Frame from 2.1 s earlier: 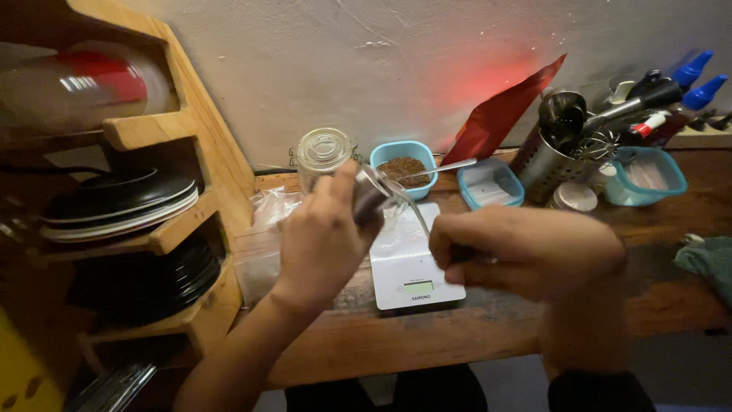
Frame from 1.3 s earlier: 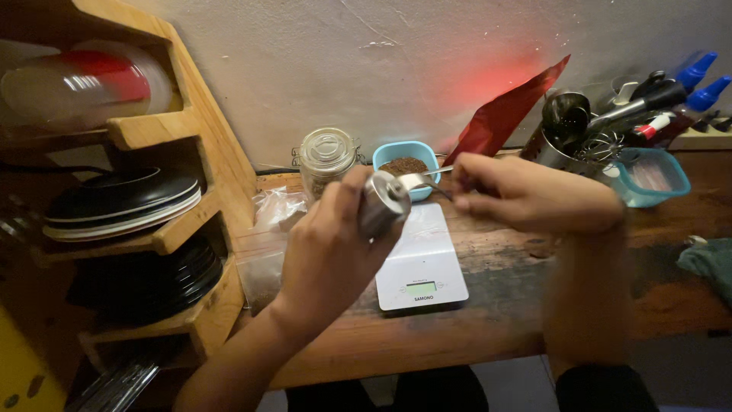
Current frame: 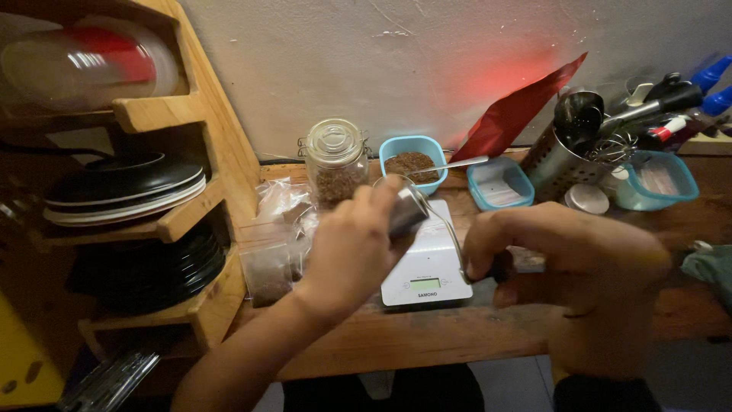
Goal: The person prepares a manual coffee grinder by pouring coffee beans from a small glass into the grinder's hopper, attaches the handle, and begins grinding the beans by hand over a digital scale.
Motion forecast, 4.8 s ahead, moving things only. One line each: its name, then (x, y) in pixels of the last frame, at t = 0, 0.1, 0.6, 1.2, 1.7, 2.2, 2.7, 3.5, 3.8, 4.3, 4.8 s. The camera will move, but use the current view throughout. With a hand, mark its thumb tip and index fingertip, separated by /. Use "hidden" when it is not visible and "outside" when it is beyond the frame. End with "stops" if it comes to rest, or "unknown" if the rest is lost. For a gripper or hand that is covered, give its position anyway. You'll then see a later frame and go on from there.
stainless steel coffee grinder body: (400, 213) (420, 236) (409, 230) (442, 261) (395, 207) (442, 249) (415, 216) (433, 237) (389, 195) (445, 257) (379, 190)
metal crank handle with black knob: (451, 233) (451, 238) (436, 190) (454, 226) (449, 199) (455, 216) (469, 194) (457, 183) (450, 209) (458, 195) (437, 210)
left hand: (414, 230)/(397, 184) (428, 254)/(420, 204) (421, 240)/(410, 206) (444, 278)/(451, 228) (418, 223)/(392, 180) (455, 265)/(445, 227) (444, 235)/(419, 184) (442, 247)/(439, 203) (411, 211)/(386, 164) (452, 277)/(446, 234) (398, 205)/(371, 156)
right hand: (501, 304)/(481, 276) (481, 274)/(465, 250) (447, 186)/(440, 173) (454, 217)/(445, 182) (472, 238)/(469, 214) (444, 194)/(446, 163) (503, 238)/(503, 209) (455, 160)/(453, 128) (493, 280)/(486, 244) (449, 165)/(451, 127) (492, 292)/(471, 250)

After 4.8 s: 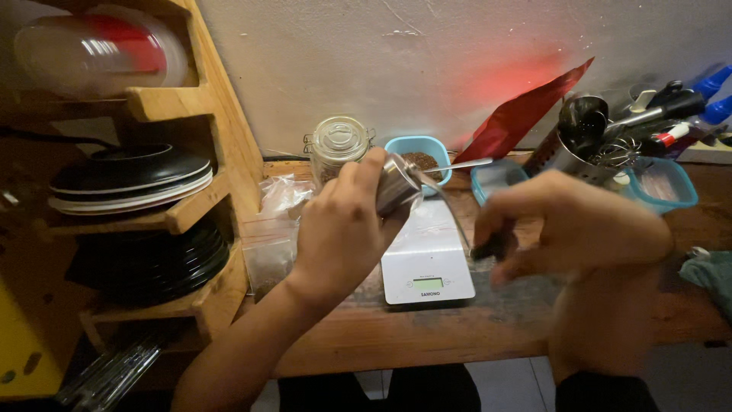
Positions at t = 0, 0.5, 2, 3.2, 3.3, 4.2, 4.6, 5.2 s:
stainless steel coffee grinder body: (390, 188) (455, 258) (387, 178) (423, 224) (445, 248) (429, 227) (445, 240) (442, 248)
metal crank handle with black knob: (448, 208) (468, 194) (443, 172) (451, 236) (454, 213) (453, 248) (467, 193) (462, 218)
left hand: (408, 203)/(383, 154) (461, 279)/(459, 229) (409, 189)/(376, 146) (434, 240)/(429, 201) (449, 262)/(445, 225) (439, 241)/(432, 202) (460, 252)/(449, 208) (455, 261)/(448, 213)
right hand: (502, 291)/(481, 249) (455, 148)/(460, 133) (476, 199)/(474, 201) (464, 267)/(454, 225) (461, 209)/(453, 178) (460, 290)/(453, 255) (461, 147)/(465, 162) (461, 239)/(466, 208)

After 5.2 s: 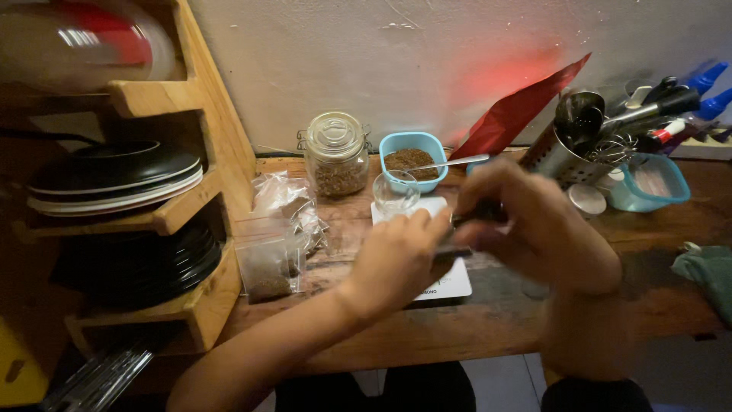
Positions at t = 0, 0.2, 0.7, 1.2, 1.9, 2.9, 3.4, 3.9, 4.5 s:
stainless steel coffee grinder body: (440, 246) (460, 260) (401, 178) (461, 263) (437, 237) (447, 255) (431, 218) (442, 247) (420, 204)
metal crank handle with black knob: (463, 217) (472, 198) (463, 186) (480, 201) (470, 263) (485, 251) (474, 178) (478, 272) (477, 188)
left hand: (454, 259)/(446, 211) (462, 286)/(461, 238) (430, 192)/(396, 148) (471, 290)/(467, 231) (448, 257)/(451, 210) (452, 269)/(461, 221) (456, 230)/(438, 188) (459, 269)/(458, 220) (443, 212)/(425, 172)
right hand: (462, 239)/(467, 207) (458, 142)/(468, 138) (489, 244)/(504, 234) (469, 152)/(475, 139) (456, 306)/(451, 267) (482, 283)/(473, 246) (505, 200)/(498, 174) (480, 312)/(462, 276) (516, 237)/(502, 203)

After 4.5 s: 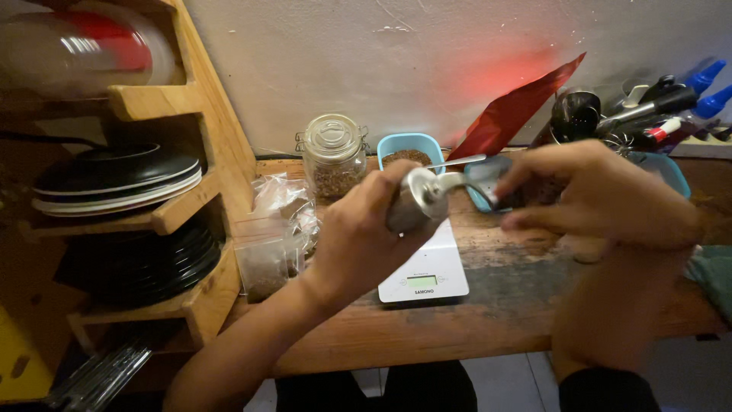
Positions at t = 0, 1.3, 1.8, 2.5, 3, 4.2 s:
stainless steel coffee grinder body: (413, 203) (415, 204) (380, 216) (380, 231) (369, 222) (372, 222)
metal crank handle with black knob: (471, 187) (485, 155) (430, 188) hidden hidden hidden
left hand: (436, 211)/(417, 171) (449, 223)/(419, 173) (416, 229)/(388, 187) (400, 247)/(372, 205) (390, 238)/(358, 197) (394, 238)/(360, 195)
right hand: (509, 236)/(495, 201) (474, 170)/(453, 143) (443, 196)/(431, 183) (417, 245)/(414, 246) (417, 243)/(407, 239) (427, 250)/(409, 242)

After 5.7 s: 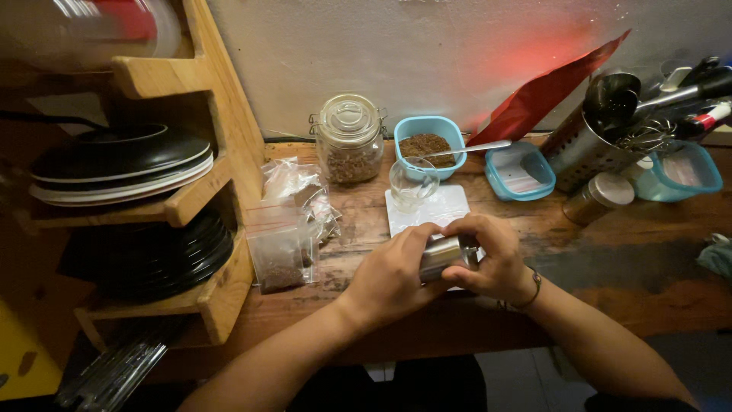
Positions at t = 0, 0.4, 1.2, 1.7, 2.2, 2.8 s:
stainless steel coffee grinder body: (441, 256) (447, 259) (472, 281) (483, 314) (481, 288) (487, 298)
left hand: (457, 280)/(442, 226) (453, 283)/(434, 242) (463, 307)/(470, 280) (457, 366)/(472, 339) (479, 323)/(466, 287) (476, 340)/(480, 299)
right hand: (437, 279)/(444, 228) (449, 278)/(456, 230) (447, 304)/(458, 271) (478, 361)/(467, 323) (456, 312)/(468, 282) (469, 333)/(475, 299)

